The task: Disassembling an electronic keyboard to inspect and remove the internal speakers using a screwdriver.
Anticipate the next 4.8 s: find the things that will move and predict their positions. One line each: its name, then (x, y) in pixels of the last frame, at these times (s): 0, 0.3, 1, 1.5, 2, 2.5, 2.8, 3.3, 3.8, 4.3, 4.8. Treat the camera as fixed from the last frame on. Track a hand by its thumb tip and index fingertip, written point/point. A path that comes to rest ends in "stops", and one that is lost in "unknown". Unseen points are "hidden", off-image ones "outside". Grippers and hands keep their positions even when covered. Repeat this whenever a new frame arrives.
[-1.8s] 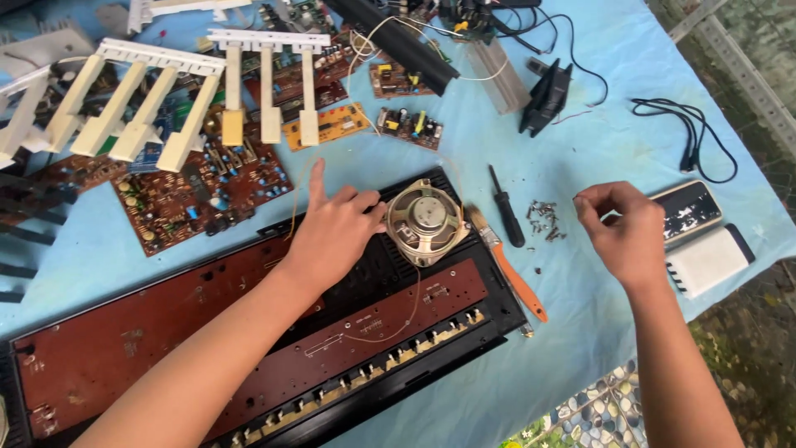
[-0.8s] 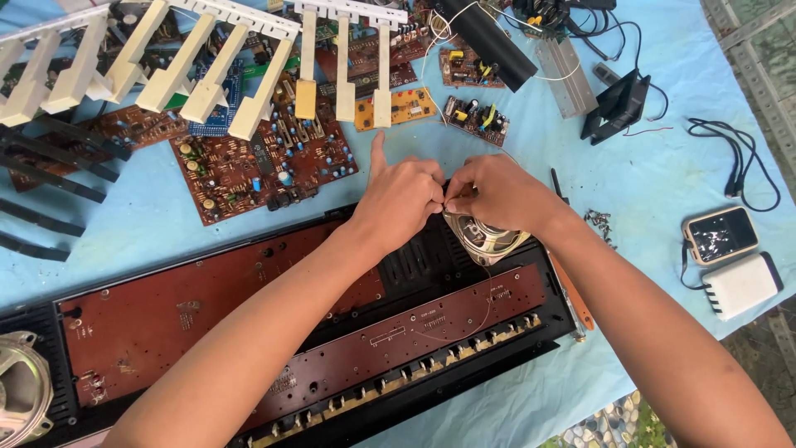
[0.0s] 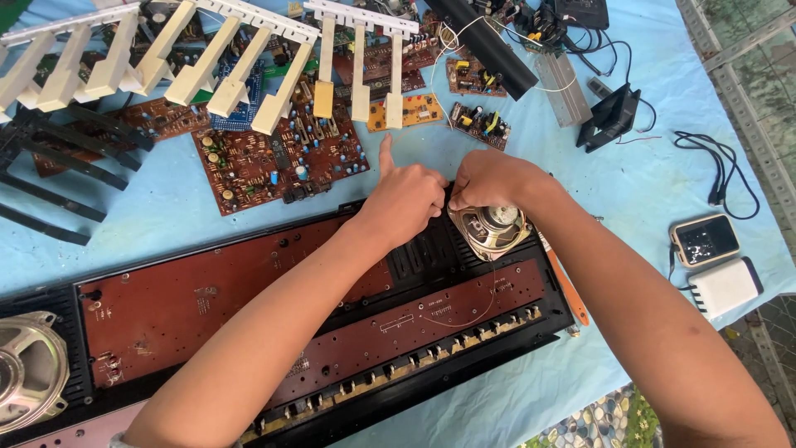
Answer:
small metal screw: hidden hidden hidden hidden (613, 240) (602, 230) (568, 232) (499, 253) (487, 254) stops
left hand: (443, 205)/(442, 203) (446, 202)/(443, 203) (441, 218)/(444, 221) (450, 214)/(454, 214) (448, 212)/(453, 213) (450, 211)/(453, 212) (453, 210)/(452, 210) (454, 210)/(448, 210) stops
right hand: (451, 211)/(461, 205) (451, 202)/(469, 205) (695, 135)/(677, 145) (640, 241)/(636, 239) (621, 243)/(617, 240) (607, 236)/(608, 233) (577, 236)/(569, 232) (512, 251)/(504, 256) (499, 247)/(491, 254) (497, 249)/(500, 252) (493, 253)/(502, 256)

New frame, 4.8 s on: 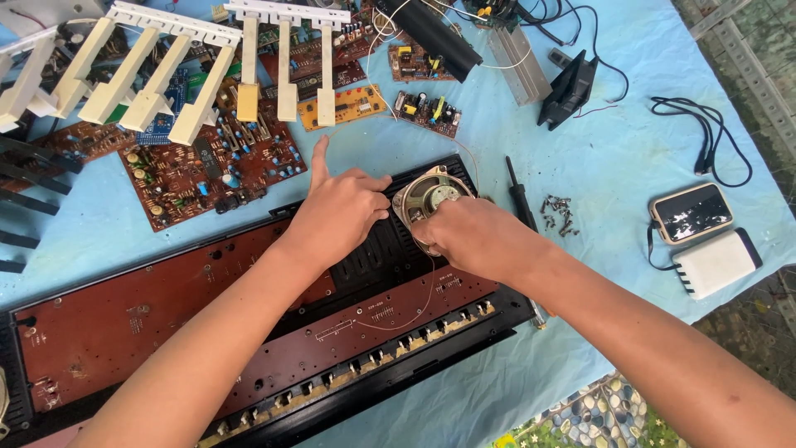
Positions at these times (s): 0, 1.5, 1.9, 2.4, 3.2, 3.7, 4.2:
clear-handled tester screwdriver: (534, 309) (534, 309) (615, 293) (506, 259) (487, 233) (462, 249) hidden
left hand: (392, 205)/(385, 210) (385, 214)/(384, 212) (385, 218)/(403, 193) (411, 247)/(457, 224) (412, 234)/(456, 217) (421, 249)/(454, 216) (416, 241)/(451, 217)
right hand: (440, 249)/(448, 252) (533, 334)/(545, 322) (651, 318)/(665, 309) (524, 268)/(520, 251) (472, 241)/(486, 234) (474, 261)/(476, 239) (503, 255)/(459, 248)

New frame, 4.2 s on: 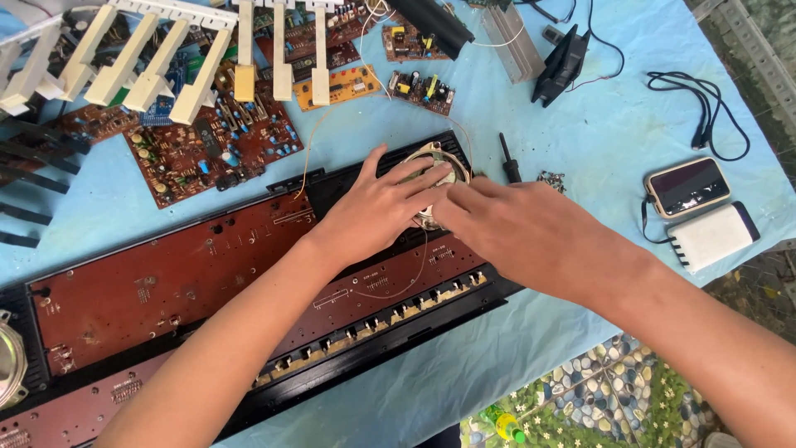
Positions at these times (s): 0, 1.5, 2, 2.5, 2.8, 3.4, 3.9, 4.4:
right hand: (497, 221)/(454, 214) (477, 238)/(463, 229) (456, 220)/(461, 219) (529, 174)/(537, 183) (526, 173)/(534, 180) (526, 168)/(529, 172) (522, 178)/(539, 170) (516, 177)/(527, 164)

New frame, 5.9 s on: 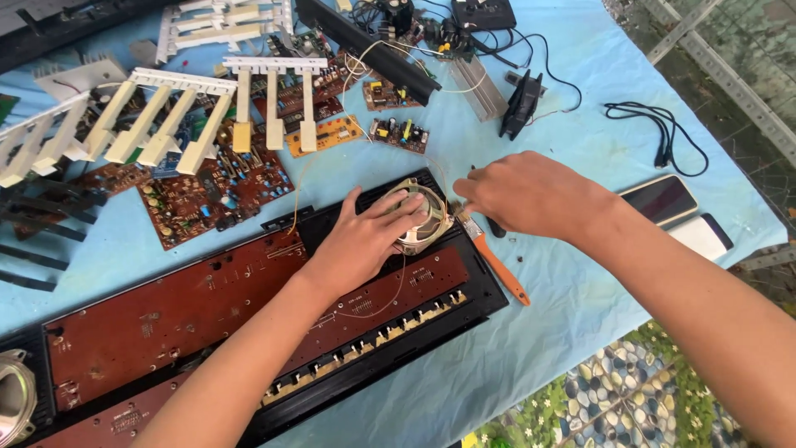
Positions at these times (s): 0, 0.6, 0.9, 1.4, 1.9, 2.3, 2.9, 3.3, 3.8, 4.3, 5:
clear-handled tester screwdriver: (465, 208) (462, 204) (464, 207) (467, 206) (466, 201) (468, 198) (462, 135) (441, 145) (432, 146) (430, 147) (437, 140)
right hand: (470, 208)/(485, 203) (468, 195)/(484, 195) (475, 203)/(472, 186) (479, 210)/(480, 199) (466, 205)/(471, 196) (468, 180)/(481, 184) (469, 134)/(460, 125) (442, 143)/(438, 141) (434, 145)/(426, 137) (435, 141)/(430, 136) (433, 145)/(448, 140)

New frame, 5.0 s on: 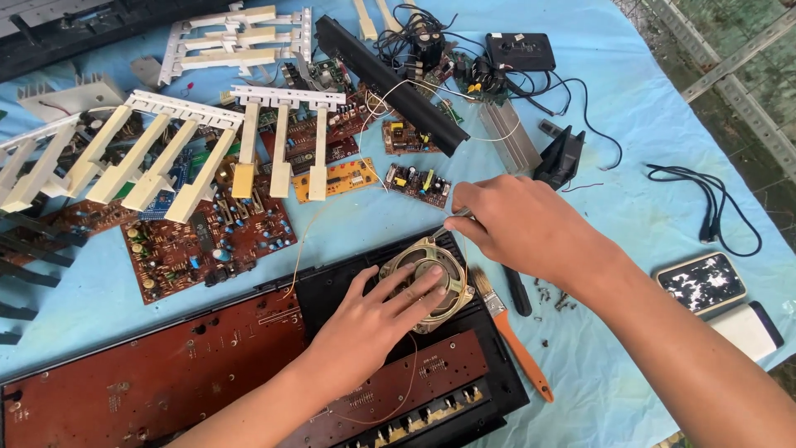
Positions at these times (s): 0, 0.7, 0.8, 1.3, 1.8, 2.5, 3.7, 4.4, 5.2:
clear-handled tester screwdriver: (456, 217) (448, 226) (447, 228) (448, 228) (450, 225) (441, 229) (431, 231) (430, 233) hidden
left hand: (375, 326)/(441, 293) (376, 324)/(441, 293) (374, 323)/(440, 293) (375, 324)/(439, 294) (379, 324)/(441, 293) (377, 325)/(438, 294) (390, 321)/(436, 298) (392, 324)/(434, 299) (397, 330)/(442, 295)
right hand: (451, 223)/(468, 216) (444, 223)/(466, 207) (458, 232)/(443, 218) (453, 229)/(466, 215) (454, 226)/(467, 213) (446, 233)/(442, 212) (434, 214)/(448, 199) (436, 224)/(442, 204) (434, 229)/(443, 218)

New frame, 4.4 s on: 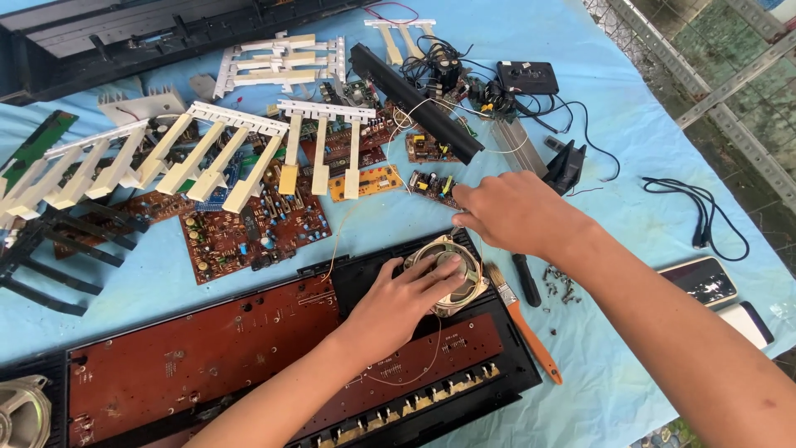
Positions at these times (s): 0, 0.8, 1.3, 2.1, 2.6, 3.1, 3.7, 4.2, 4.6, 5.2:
clear-handled tester screwdriver: (458, 225) hidden hidden hidden (452, 228) (480, 218) (675, 306) (669, 294) (578, 267) (582, 285)
right hand: (465, 216)/(468, 201) (461, 222)/(468, 213) (467, 215)/(460, 221) (462, 207)/(459, 220) (450, 205)/(462, 211) (474, 187)/(489, 216) (686, 335)/(677, 306) (670, 314)/(669, 301) (572, 275)/(575, 261) (585, 276)/(570, 265)

